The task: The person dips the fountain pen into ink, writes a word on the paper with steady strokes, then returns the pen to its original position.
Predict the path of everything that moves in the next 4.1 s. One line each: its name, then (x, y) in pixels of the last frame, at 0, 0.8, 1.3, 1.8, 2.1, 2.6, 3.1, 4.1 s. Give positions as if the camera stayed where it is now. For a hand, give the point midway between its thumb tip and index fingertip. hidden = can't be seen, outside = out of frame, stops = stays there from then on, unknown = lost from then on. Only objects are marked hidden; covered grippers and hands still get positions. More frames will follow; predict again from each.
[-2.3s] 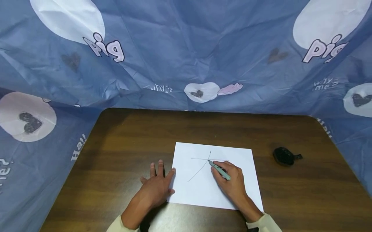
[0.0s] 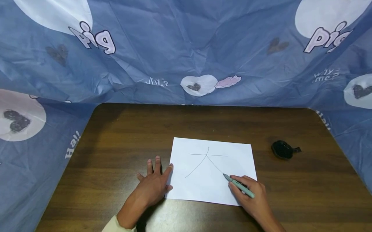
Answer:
mint green pen: (239, 186) (247, 193) (253, 191) (250, 190) (251, 190) (253, 188) (269, 180) (309, 162)
right hand: (225, 177) (231, 183) (237, 180) (235, 181) (236, 180) (238, 178) (254, 170) (298, 156)

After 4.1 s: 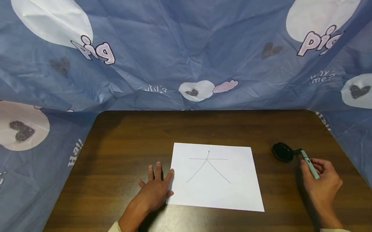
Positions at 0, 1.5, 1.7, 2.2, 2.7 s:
mint green pen: (309, 164) (306, 161) (304, 160) (300, 161) (300, 159)
right hand: (298, 158) (296, 157) (298, 158) (294, 165) (294, 163)

